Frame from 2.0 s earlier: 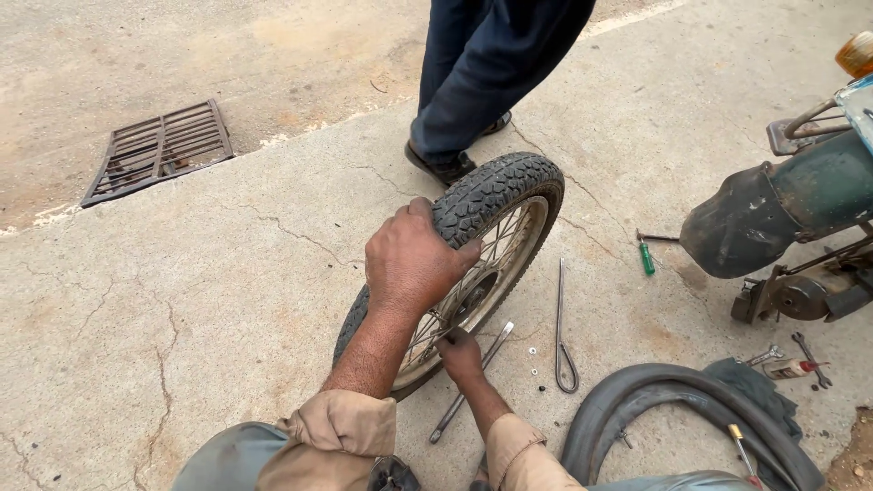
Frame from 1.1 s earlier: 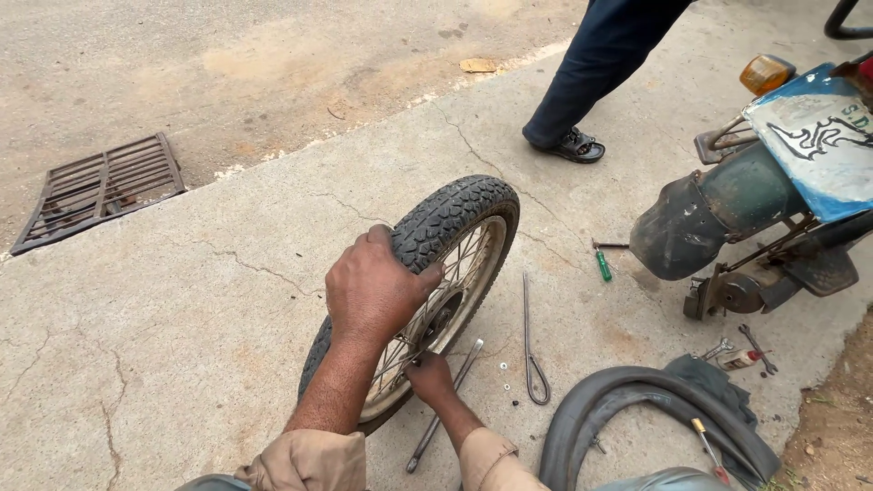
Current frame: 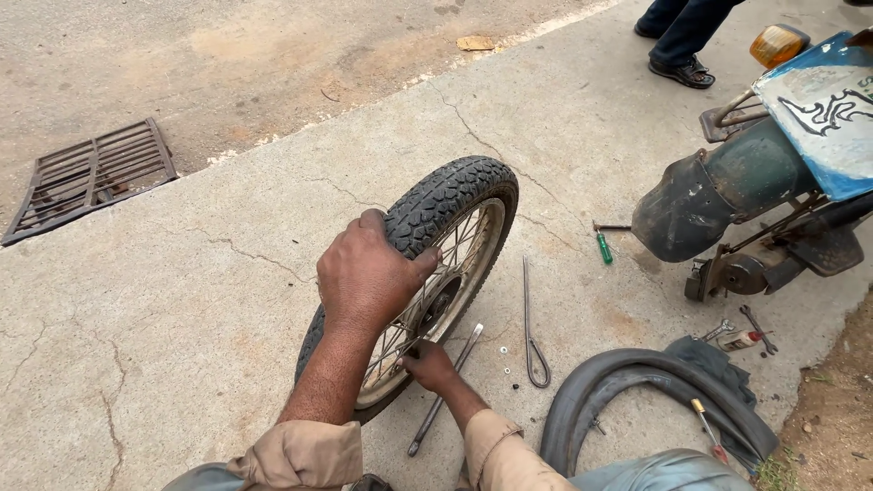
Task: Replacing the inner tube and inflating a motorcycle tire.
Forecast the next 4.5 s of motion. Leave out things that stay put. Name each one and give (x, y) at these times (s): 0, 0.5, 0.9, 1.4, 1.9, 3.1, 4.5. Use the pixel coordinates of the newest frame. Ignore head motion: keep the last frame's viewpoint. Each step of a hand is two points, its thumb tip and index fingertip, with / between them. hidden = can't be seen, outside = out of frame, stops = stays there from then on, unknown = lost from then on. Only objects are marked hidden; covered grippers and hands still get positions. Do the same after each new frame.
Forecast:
spoked motorcycle wheel with tire: (424, 289) (431, 286) (425, 282) (437, 292) (503, 305) (430, 299) (386, 295)
yellow air hose with nozzle: (719, 451) (719, 451) (719, 451) (719, 451) outside outside (573, 361)
left hand: (435, 257)/(383, 242) (436, 257)/(378, 240) (414, 248)/(360, 229) (453, 245)/(400, 212) (512, 300)/(491, 235) (475, 252)/(443, 156) (378, 243)/(316, 225)
right hand: (399, 360)/(408, 353) (410, 346)/(419, 335) (493, 334)/(507, 328) (641, 404)/(648, 399) (680, 460)/(710, 441) (652, 355)/(657, 301) (517, 261)/(513, 288)

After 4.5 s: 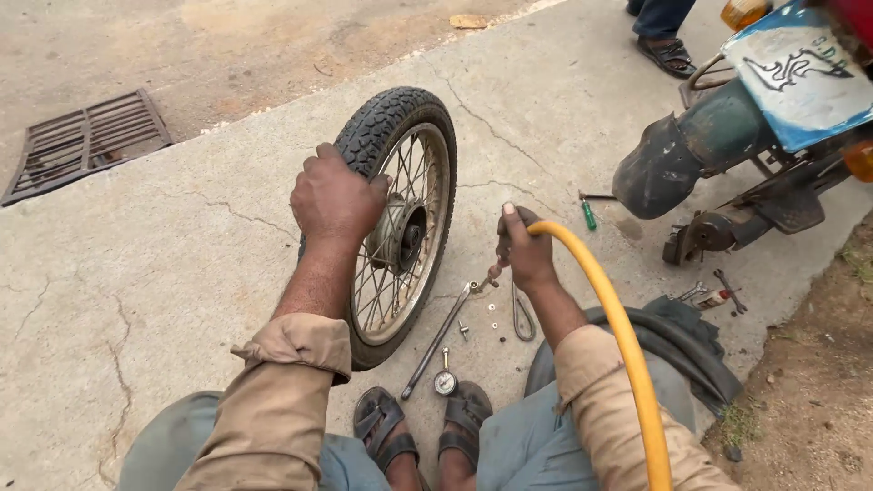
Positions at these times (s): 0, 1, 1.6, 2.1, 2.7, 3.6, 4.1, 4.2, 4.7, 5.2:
spoked motorcycle wheel with tire: (389, 232) (405, 227) (415, 229) (411, 230) (407, 233) (408, 232) (413, 231) (413, 234) stops
yellow air hose with nozzle: (546, 228) (479, 223) (476, 222) (480, 225) (475, 229) (475, 230) (478, 223) (479, 228) (479, 235) (482, 240)
left hand: (384, 183)/(328, 164) (394, 196)/(341, 176) (394, 204)/(344, 178) (386, 197)/(337, 177) (394, 202)/(344, 181) (399, 204)/(350, 176) (410, 199)/(361, 175) (414, 201)/(364, 177) (426, 197)/(379, 172) (425, 202)/(378, 174)
right hand: (508, 209)/(504, 234) (459, 218)/(454, 234) (451, 225)/(443, 240) (451, 227)/(445, 244) (454, 229)/(448, 245) (457, 230)/(451, 245) (453, 225)/(446, 241) (453, 227)/(447, 243) (452, 231)/(444, 245) (451, 235)/(441, 248)

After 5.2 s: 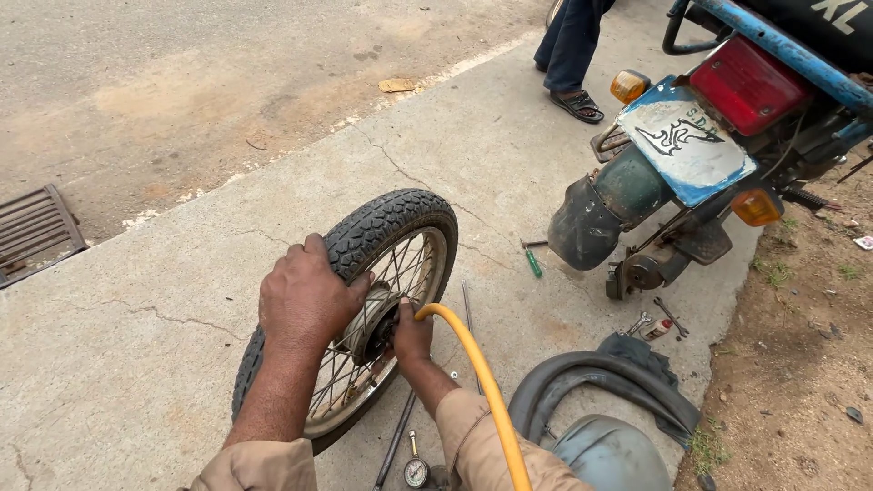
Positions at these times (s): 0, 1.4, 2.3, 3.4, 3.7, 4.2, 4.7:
spoked motorcycle wheel with tire: (366, 322) (349, 315) (369, 314) (386, 311) (384, 305) (390, 282) (381, 279)
yellow air hose with nozzle: (434, 310) (497, 362) stops
dial tire pressure gauge: (416, 472) (402, 472) (395, 394) (394, 381) (407, 363) (416, 346) (400, 364)
left hand: (369, 282)/(316, 261) (352, 270)/(296, 251) (376, 280)/(321, 258) (398, 291)/(344, 285) (393, 262)/(339, 263) (398, 235)/(345, 234) (393, 225)/(337, 223)
right hand: (405, 299)/(397, 315) (393, 440)/(402, 435) (377, 383)/(382, 390) (398, 356)/(388, 368) (430, 336)/(390, 349) (441, 329)/(400, 334) (419, 345)/(391, 352)

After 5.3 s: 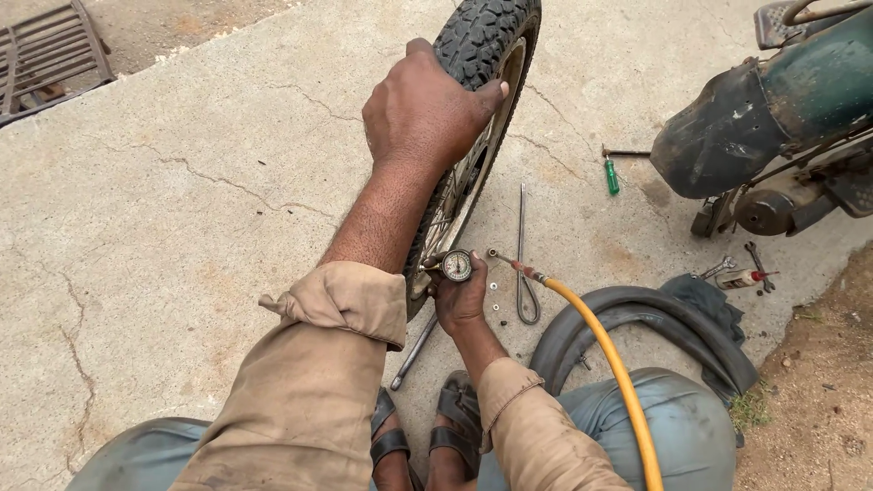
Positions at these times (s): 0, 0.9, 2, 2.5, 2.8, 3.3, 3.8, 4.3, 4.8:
spoked motorcycle wheel with tire: (467, 157) (452, 208) (428, 198) (426, 200) (438, 195) (445, 197) (444, 206) (446, 213) (443, 218)
yellow air hose with nozzle: (557, 285) (592, 295) (539, 188) (530, 189) (526, 180) (519, 176) (516, 187) (515, 188) (527, 207)
dial tire pressure gauge: (456, 266) (487, 321) stops
left hand: (494, 93)/(425, 75) (470, 159)/(402, 156) (414, 174)/(351, 129) (414, 178)/(351, 132) (425, 179)/(359, 129) (430, 182)/(370, 136) (434, 190)/(376, 144) (433, 187)/(378, 145) (445, 180)/(393, 140)
right hand: (474, 253)/(437, 259) (581, 262)/(578, 253) (514, 175)/(498, 182) (504, 178)/(488, 184) (496, 175)/(481, 186) (486, 183)/(478, 194) (485, 190)/(478, 198) (485, 188)/(480, 197) (500, 189)/(489, 197)

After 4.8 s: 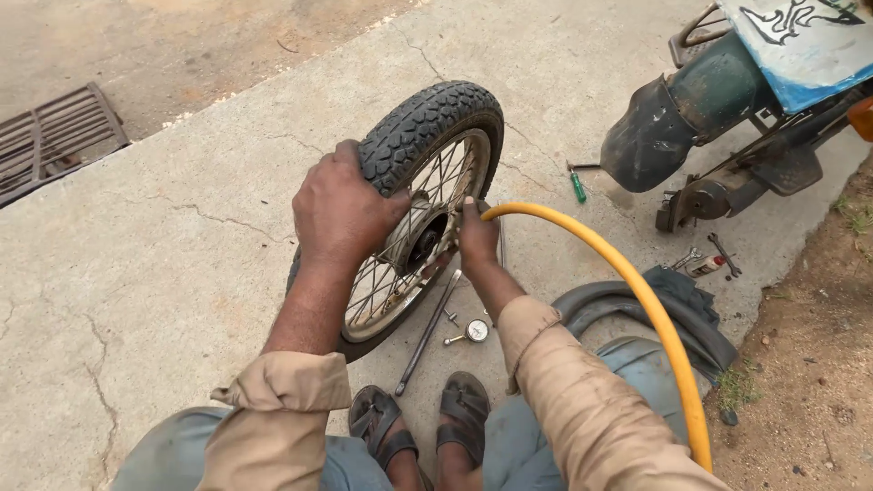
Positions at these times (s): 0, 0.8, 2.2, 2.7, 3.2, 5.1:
spoked motorcycle wheel with tire: (412, 229) (399, 214) (372, 200) (369, 199) (373, 197) (406, 210)
yellow air hose with nozzle: (502, 209) (575, 260) stops
dial tire pressure gauge: (476, 330) (469, 323) hidden hidden hidden (473, 350)
left hand: (409, 193)/(356, 162) (393, 175)/(332, 138) (388, 179)/(343, 142) (383, 162)/(343, 119) (380, 164)/(347, 129) (412, 176)/(359, 145)
right hand: (475, 195)/(466, 203) (467, 328)/(462, 324) (391, 296)/(396, 289) (409, 327)/(411, 320) (389, 330)/(391, 322) unknown

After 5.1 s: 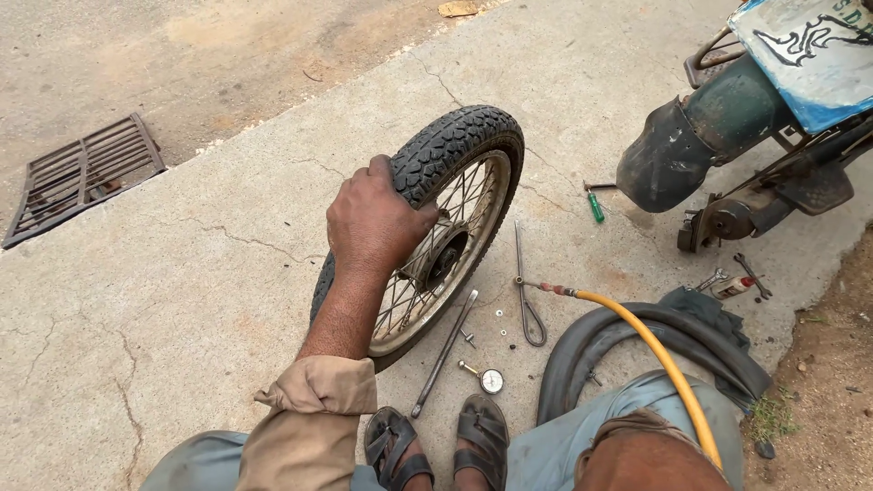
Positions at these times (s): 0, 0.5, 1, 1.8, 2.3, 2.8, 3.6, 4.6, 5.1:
left hand: (434, 211)/(387, 183) (435, 209)/(386, 178) (434, 206)/(384, 176) (424, 205)/(375, 173) (420, 202)/(374, 170) (424, 203)/(375, 170) (424, 207)/(379, 175) stops

